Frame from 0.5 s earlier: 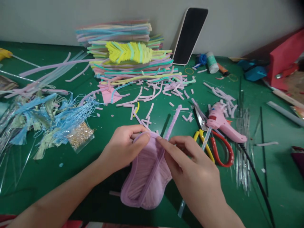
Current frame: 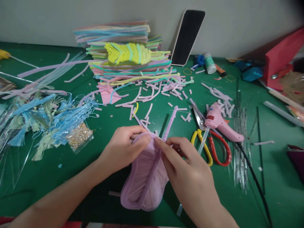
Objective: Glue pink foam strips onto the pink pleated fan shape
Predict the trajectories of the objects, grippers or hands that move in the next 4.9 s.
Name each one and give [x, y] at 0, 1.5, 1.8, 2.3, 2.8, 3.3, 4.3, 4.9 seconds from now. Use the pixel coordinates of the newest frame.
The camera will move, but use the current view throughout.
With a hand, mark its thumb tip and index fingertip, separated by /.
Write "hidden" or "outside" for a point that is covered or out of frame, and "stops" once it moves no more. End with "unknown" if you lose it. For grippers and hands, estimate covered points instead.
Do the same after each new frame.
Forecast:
pink pleated fan with handle: [148, 172] [147, 173] [148, 172] [147, 173] [147, 174] [150, 176] [157, 175] [153, 179]
right hand: [165, 152]/[156, 141] [164, 156]/[155, 146] [166, 152]/[158, 146] [167, 155]/[157, 145] [170, 154]/[163, 147] [173, 152]/[167, 143] [172, 161]/[169, 154] [166, 159]/[164, 155]

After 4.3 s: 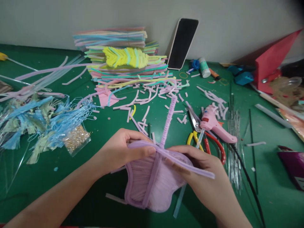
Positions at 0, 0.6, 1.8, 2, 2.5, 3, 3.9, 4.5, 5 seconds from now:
pink pleated fan with handle: [153, 177] [150, 180] [151, 168] [151, 168] [151, 169] [148, 172] [145, 179] [149, 168] [162, 132]
left hand: [157, 151]/[156, 152] [159, 153]/[156, 151] [143, 139]/[147, 135] [144, 139]/[147, 136] [145, 136]/[148, 138] [146, 135]/[147, 144] [149, 143]/[150, 145] [126, 110]/[126, 118] [115, 103]/[128, 115]
right hand: [168, 162]/[165, 156] [162, 161]/[160, 157] [169, 149]/[168, 148] [170, 150]/[168, 149] [170, 151]/[168, 149] [167, 151]/[166, 150] [160, 155]/[159, 154] [171, 149]/[169, 149] [190, 140]/[185, 130]

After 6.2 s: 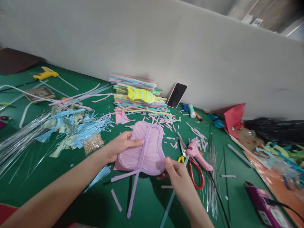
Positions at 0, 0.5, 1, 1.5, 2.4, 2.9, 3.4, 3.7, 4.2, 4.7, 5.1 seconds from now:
pink pleated fan with handle: [144, 149] [144, 148] [143, 150] [145, 153] [143, 143] [142, 143] [142, 142] [142, 140] stops
left hand: [147, 142]/[144, 139] [147, 141]/[144, 139] [147, 143]/[145, 142] [148, 145]/[145, 145] [145, 136]/[144, 137] [143, 135]/[143, 136] [143, 135]/[144, 134] [142, 133]/[143, 133] [141, 132]/[142, 131] [141, 132]/[145, 133] [141, 132]/[144, 132]
right hand: [164, 156]/[160, 170] [159, 150]/[157, 157] [159, 138]/[158, 146] [160, 130]/[158, 135] [160, 148]/[157, 149] [168, 143]/[157, 147] [156, 152]/[157, 158] [156, 152]/[154, 155] [154, 152]/[150, 157] [153, 153]/[150, 160] [166, 151]/[163, 152]

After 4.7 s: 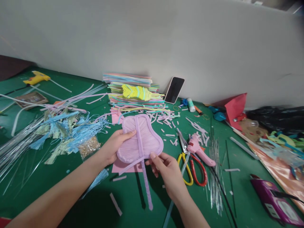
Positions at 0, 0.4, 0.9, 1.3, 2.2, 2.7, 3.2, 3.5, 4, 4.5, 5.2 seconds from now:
pink hot glue gun: [197, 148] [197, 148] [197, 148] [197, 148] [197, 148] [195, 147] [171, 144] [164, 150] [173, 150] stops
left hand: [138, 132]/[141, 133] [137, 132]/[141, 132] [137, 132]/[140, 131] [139, 133]/[142, 133] [138, 133]/[141, 132] [134, 128]/[138, 127] [131, 125]/[136, 127] [132, 126]/[139, 126] [137, 128]/[144, 131] stops
right hand: [151, 154]/[148, 160] [164, 150]/[162, 151] [163, 152]/[162, 166] [157, 152]/[156, 156] [189, 157]/[186, 177] [201, 154]/[199, 146] [178, 150]/[174, 142] [168, 153]/[166, 145] [153, 153]/[150, 151] [152, 158]/[148, 156] [154, 156]/[150, 162]

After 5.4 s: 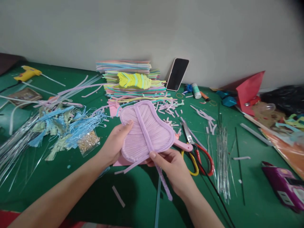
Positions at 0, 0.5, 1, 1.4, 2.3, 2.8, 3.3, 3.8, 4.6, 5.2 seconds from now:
pink pleated fan with handle: [144, 132] [154, 125] [153, 123] [162, 117] [154, 118] [155, 119] [160, 126] [160, 125] [145, 138] [163, 153]
left hand: [136, 121]/[143, 122] [154, 149]/[151, 133] [151, 145]/[145, 124] [155, 144]/[146, 122] [150, 136]/[147, 132] [151, 135]/[149, 132] [156, 144]/[156, 139] [154, 139]/[153, 139] [138, 125]/[141, 123] [145, 133]/[141, 145]
right hand: [151, 152]/[147, 156] [157, 147]/[155, 148] [163, 144]/[159, 143] [166, 140]/[163, 140] [167, 138]/[162, 137] [167, 139]/[164, 134] [159, 142]/[155, 143] [156, 144]/[154, 143] [158, 152]/[156, 158] [182, 154]/[181, 155]

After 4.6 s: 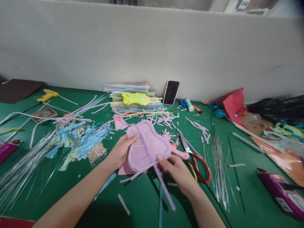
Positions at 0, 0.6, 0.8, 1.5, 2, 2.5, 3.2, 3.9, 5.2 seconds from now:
pink pleated fan with handle: [147, 147] [163, 159] [163, 159] [97, 131] [124, 118] [128, 125] [127, 124] [119, 122] [137, 96]
pink hot glue gun: [172, 148] [172, 148] [172, 148] [172, 148] [166, 145] [187, 139] [174, 149] [173, 140] [173, 140]
left hand: [141, 136]/[144, 134] [147, 142]/[144, 152] [142, 135]/[144, 150] [95, 145]/[93, 132] [130, 127]/[127, 117] [136, 132]/[132, 121] [137, 135]/[134, 124] [129, 128]/[124, 121] [136, 96]/[140, 95]
right hand: [158, 159]/[157, 164] [178, 160]/[179, 161] [178, 152]/[179, 157] [169, 105]/[168, 104] [178, 154]/[170, 145] [180, 138]/[176, 142] [168, 152]/[169, 155] [170, 120]/[171, 120] unknown

